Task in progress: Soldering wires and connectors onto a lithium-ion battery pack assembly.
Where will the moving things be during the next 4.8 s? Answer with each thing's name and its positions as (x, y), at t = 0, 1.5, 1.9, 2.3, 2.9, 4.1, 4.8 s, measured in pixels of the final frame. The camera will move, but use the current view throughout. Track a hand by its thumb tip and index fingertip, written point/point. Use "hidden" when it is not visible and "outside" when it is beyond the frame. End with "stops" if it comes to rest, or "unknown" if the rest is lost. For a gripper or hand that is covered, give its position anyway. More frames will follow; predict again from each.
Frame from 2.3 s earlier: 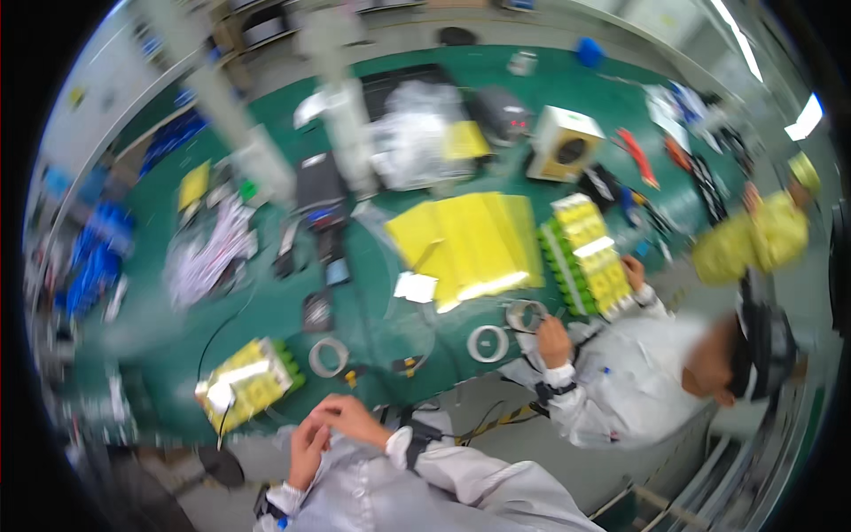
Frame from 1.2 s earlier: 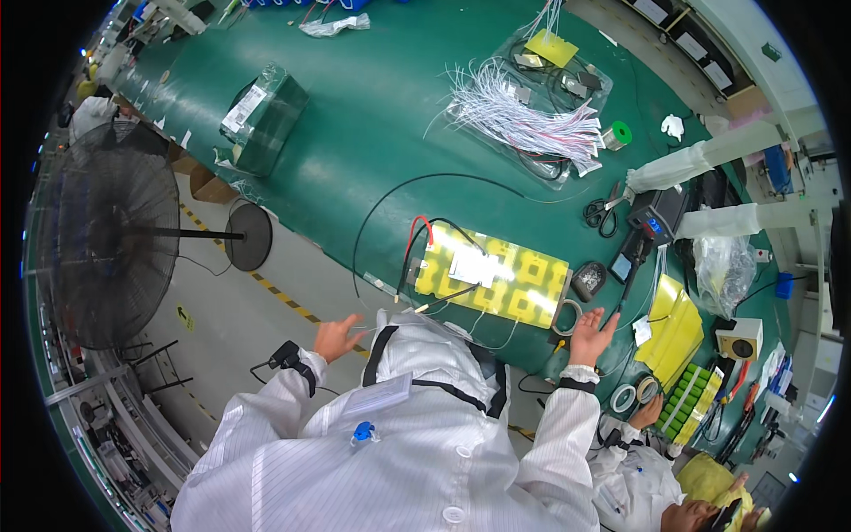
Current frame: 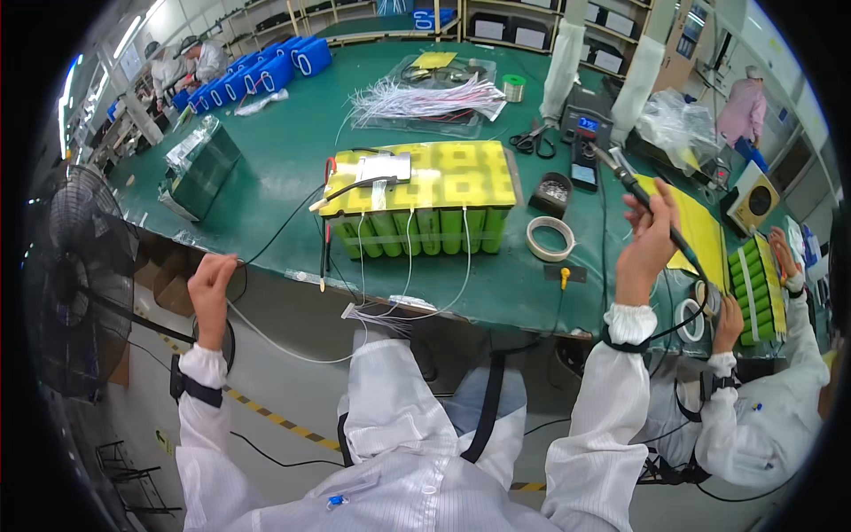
soldering iron: (646, 203) (631, 204) (611, 205) (604, 210) (604, 211) (604, 206) (605, 203)
white wire harness with connector: (372, 319) (469, 217) (477, 187) (475, 186) (477, 188) (472, 187) (429, 235)
left hand: (233, 266)/(234, 260) (515, 168)/(510, 168) (516, 165)/(513, 165) (516, 170)/(512, 170) (516, 167)/(511, 167) (519, 174)/(517, 175) (458, 122)/(450, 124)
right hand: (659, 196)/(656, 185) (613, 217)/(622, 219) (584, 205)/(592, 208) (577, 210)/(588, 211) (580, 210)/(590, 209) (584, 209)/(593, 212) (594, 209)/(601, 199)

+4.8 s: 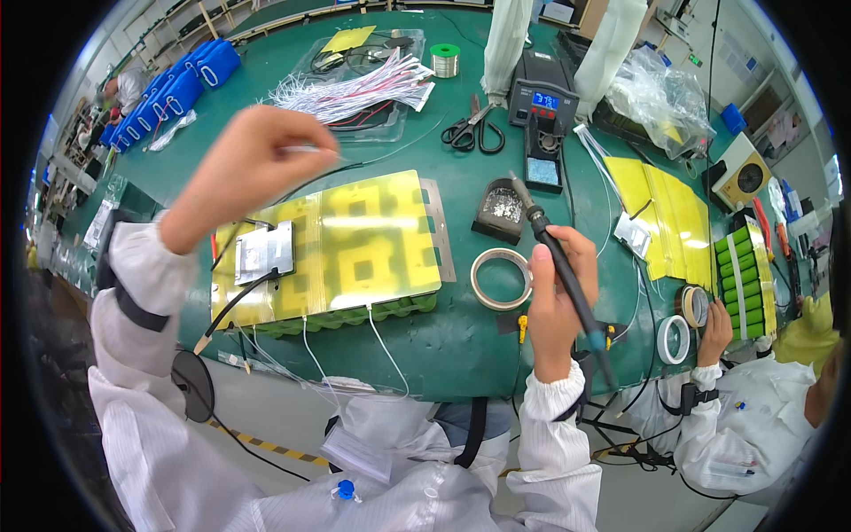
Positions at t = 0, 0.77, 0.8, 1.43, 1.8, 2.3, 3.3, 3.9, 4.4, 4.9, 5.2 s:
yellow-topped green battery pack with circuit board: (332, 253) (332, 253) (332, 253) (337, 246) (333, 258) (338, 276) stops
soldering iron: (558, 263) (477, 202) (480, 198) (414, 174) (436, 201) (432, 369) outside (425, 520) (415, 516) (408, 517) (404, 518)
white wire harness with connector: (295, 379) (322, 388) (320, 390) (229, 497) (229, 497) (229, 497) (226, 473) (237, 452) (240, 434) (245, 419) (248, 412)
left hand: (325, 160)/(319, 160) (157, 328)/(146, 318) (157, 340)/(147, 329) (374, 445)/(406, 450) (429, 360)/(439, 360) (349, 376)/(371, 380) (394, 424)/(402, 421) (387, 415)/(394, 413) stops
right hand: (543, 249)/(554, 232) (491, 169)/(493, 143) (488, 165)/(490, 139) (466, 145)/(430, 139) (497, 168)/(450, 154) (509, 307)/(494, 251) (499, 471)/(509, 450) (474, 468)/(473, 457) (471, 465)/(473, 454) (475, 465)/(477, 445) (476, 466)/(479, 446)

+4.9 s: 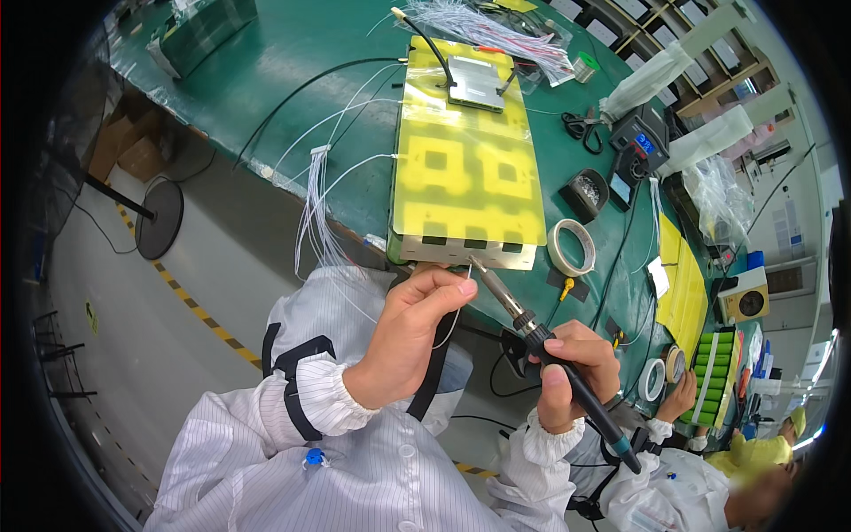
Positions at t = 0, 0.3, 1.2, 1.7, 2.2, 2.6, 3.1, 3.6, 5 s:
soldering iron: (555, 360) (557, 358) (638, 320) (665, 199) (635, 174) stops
white wire harness with connector: (318, 205) (318, 203) (319, 199) (308, 193) (308, 193) (291, 182) (329, 192) (269, 116) (295, 63)
left hand: (462, 287)/(466, 291) (463, 285)/(467, 288) (465, 291)/(469, 294) (359, 376)/(373, 329) (288, 225)/(302, 219) (270, 235)/(284, 234) (327, 164)/(329, 149) (272, 84)/(277, 85) (328, 47)/(336, 55)
right hand: (546, 365)/(556, 343) (549, 365)/(559, 344) (651, 332)/(652, 316) (657, 182)/(659, 190) (639, 182)/(630, 177) (607, 219)/(608, 196) (411, 240)/(443, 162) (395, 237)/(446, 165) (509, 261)/(494, 188)

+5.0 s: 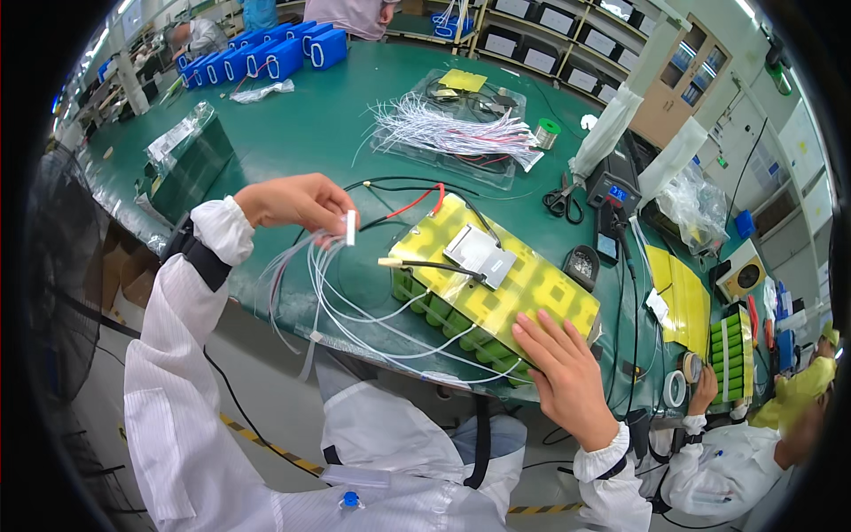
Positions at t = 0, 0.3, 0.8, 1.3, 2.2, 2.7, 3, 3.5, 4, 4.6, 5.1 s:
yellow-topped green battery pack with circuit board: (492, 290) (489, 287) (495, 288) (493, 286) (506, 296) (483, 279) (475, 280) (489, 289) stops
white wire harness with connector: (327, 255) (362, 238) (394, 229) (394, 226) (418, 227) (389, 291) (397, 314) (417, 354) (445, 412) (476, 430) (475, 433)
left hand: (347, 229)/(354, 230) (395, 220)/(401, 224) (427, 217)/(429, 215) (421, 207)/(420, 207) (441, 214)/(437, 211) (386, 262)/(381, 266) (389, 285)/(389, 293) (396, 321)/(406, 324) (409, 394)/(410, 389) (461, 422)/(462, 406) (455, 425)/(460, 412)
right hand: (540, 371)/(520, 330) (541, 371)/(522, 332) (538, 373)/(520, 331) (569, 327)/(569, 282) (527, 355)/(528, 314) (557, 299)/(566, 272) (555, 279)/(570, 252) (589, 306)/(597, 293) (489, 415)/(518, 400) (465, 437)/(470, 418) (516, 426)/(514, 413)

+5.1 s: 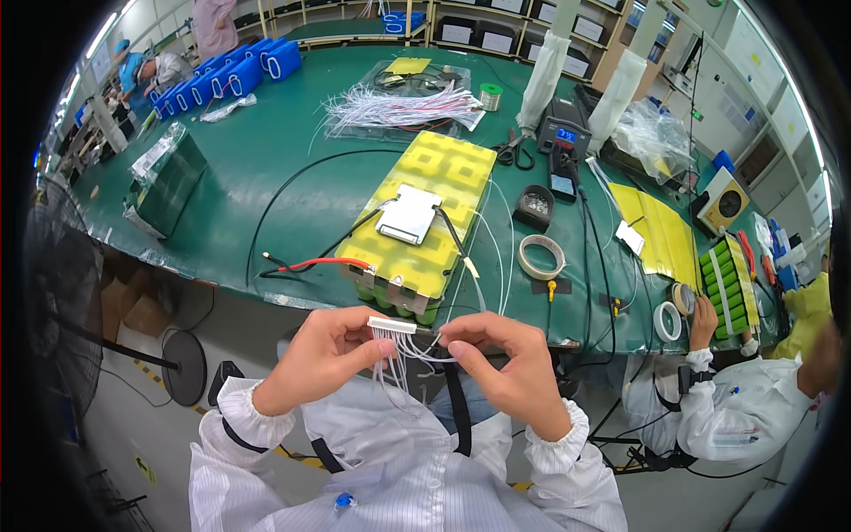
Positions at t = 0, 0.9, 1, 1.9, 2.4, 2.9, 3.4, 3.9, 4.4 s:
white wire harness with connector: (398, 342) (385, 316) (385, 316) (387, 312) (404, 334) (412, 310) (440, 387) (408, 389) (394, 374)
left hand: (389, 346)/(398, 337) (382, 333)/(388, 336) (384, 331)/(389, 334) (382, 334)/(386, 328) (391, 339)/(372, 334) (398, 346)/(408, 325) (422, 404)/(407, 400) (397, 394)/(386, 392) (387, 386)/(379, 380)
right hand: (457, 345)/(451, 330) (429, 337)/(421, 329) (428, 335)/(420, 327) (404, 335)/(398, 320) (454, 373)/(433, 333) (497, 297)/(484, 274) (519, 343)/(520, 334) (508, 412)/(505, 390) (401, 415)/(399, 378)

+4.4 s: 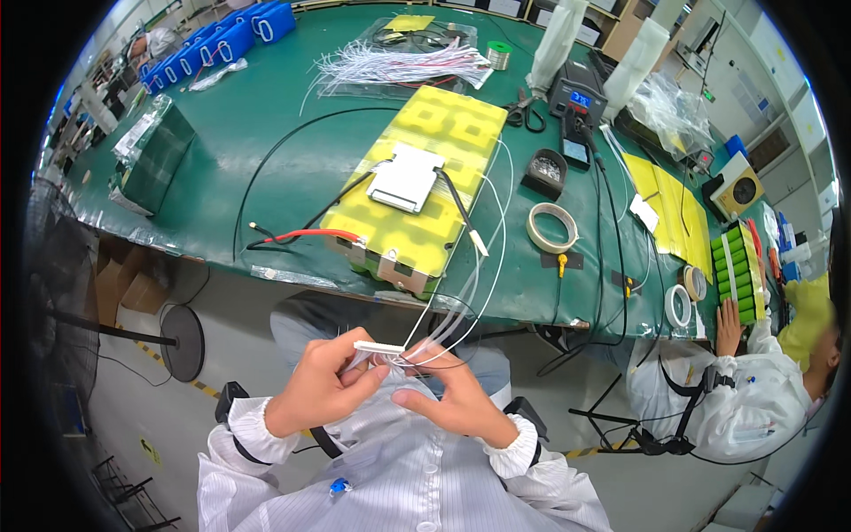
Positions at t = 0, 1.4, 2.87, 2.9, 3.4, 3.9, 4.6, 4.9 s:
white wire harness with connector: (388, 358) (377, 240) (358, 250) (361, 251) (367, 254) (364, 255) (368, 246) (368, 247)
left hand: (381, 372)/(372, 366) (332, 250)/(322, 256) (274, 296)/(280, 275) (278, 306)/(283, 288) (336, 270)/(363, 297) (348, 275)/(358, 284) (349, 277)/(347, 257) (348, 284)/(347, 268)
right hand: (395, 403)/(394, 362) (430, 352)/(433, 335) (400, 262)/(394, 239) (400, 262)/(394, 239) (402, 263)/(393, 240) (399, 263)/(386, 241) (392, 260)/(389, 230) (394, 261)/(388, 232)

